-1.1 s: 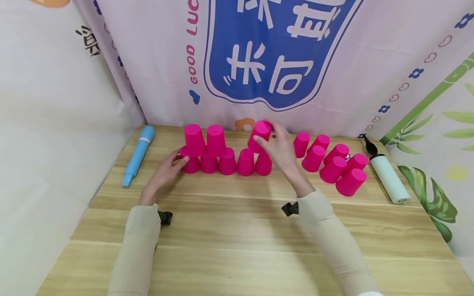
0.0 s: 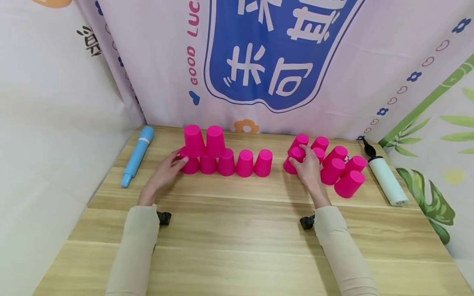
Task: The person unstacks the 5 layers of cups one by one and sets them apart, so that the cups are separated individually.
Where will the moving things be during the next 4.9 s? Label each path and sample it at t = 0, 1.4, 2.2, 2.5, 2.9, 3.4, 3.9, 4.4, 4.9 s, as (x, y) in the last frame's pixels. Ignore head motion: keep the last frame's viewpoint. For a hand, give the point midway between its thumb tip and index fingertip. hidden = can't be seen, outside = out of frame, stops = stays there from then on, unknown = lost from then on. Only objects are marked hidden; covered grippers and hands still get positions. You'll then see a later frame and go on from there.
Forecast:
pink plastic cup: (216, 141) (215, 141) (284, 156) (303, 169) stops
pink plastic cup: (194, 141) (194, 141) (194, 141) (194, 141) (194, 141) (194, 141) (194, 141) (194, 139) (223, 149)
right hand: (289, 151) (209, 132) (281, 147) (299, 161) (303, 166) (297, 157) (213, 140) (185, 131) (215, 141)

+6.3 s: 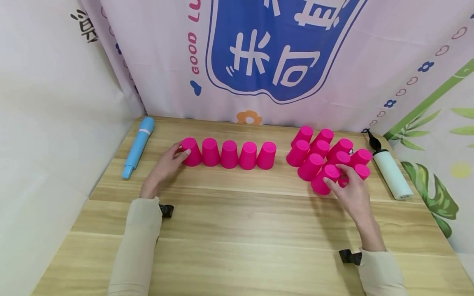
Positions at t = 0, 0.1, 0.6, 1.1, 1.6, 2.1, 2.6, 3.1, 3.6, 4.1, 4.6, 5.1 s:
pink plastic cup: (267, 155) (267, 155) (267, 155) (267, 155) (265, 156) (275, 147) (280, 143) (281, 143) (284, 139) stops
pink plastic cup: (248, 155) (248, 155) (248, 155) (248, 155) (248, 155) (248, 155) (248, 155) (248, 155) (247, 156) (261, 155) (278, 158) (280, 157)
right hand: (324, 172) (326, 173) (328, 173) (302, 161) (257, 146) (268, 136) (275, 133) (276, 130) (238, 147) (253, 146) (271, 149) (273, 149)

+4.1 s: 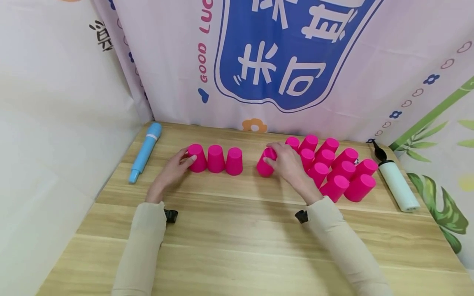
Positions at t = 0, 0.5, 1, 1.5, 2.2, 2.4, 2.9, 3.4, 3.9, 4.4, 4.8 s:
pink plastic cup: (267, 162) (284, 165) (286, 165) (289, 162) stops
pink plastic cup: (234, 161) (234, 161) (234, 161) (234, 161) (256, 167) (271, 171) (288, 182) (297, 181) stops
right hand: (259, 153) (276, 156) (279, 156) (233, 153) (247, 159) (263, 163) (280, 174) (289, 174) (276, 166) (213, 150) (207, 152)

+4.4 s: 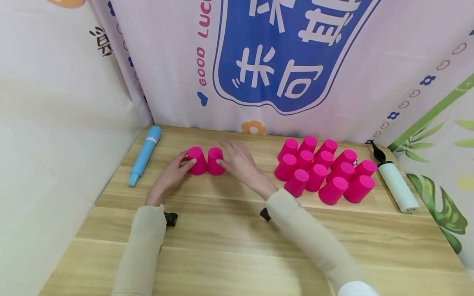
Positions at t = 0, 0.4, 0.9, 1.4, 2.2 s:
pink plastic cup: (216, 161) (216, 163) (254, 173) (273, 181) (277, 182)
pink plastic cup: (197, 160) (197, 161) (197, 161) (202, 163) (247, 170)
left hand: (188, 154) (188, 155) (190, 156) (196, 158) (243, 164)
right hand: (212, 152) (206, 154) (245, 164) (266, 173) (271, 176)

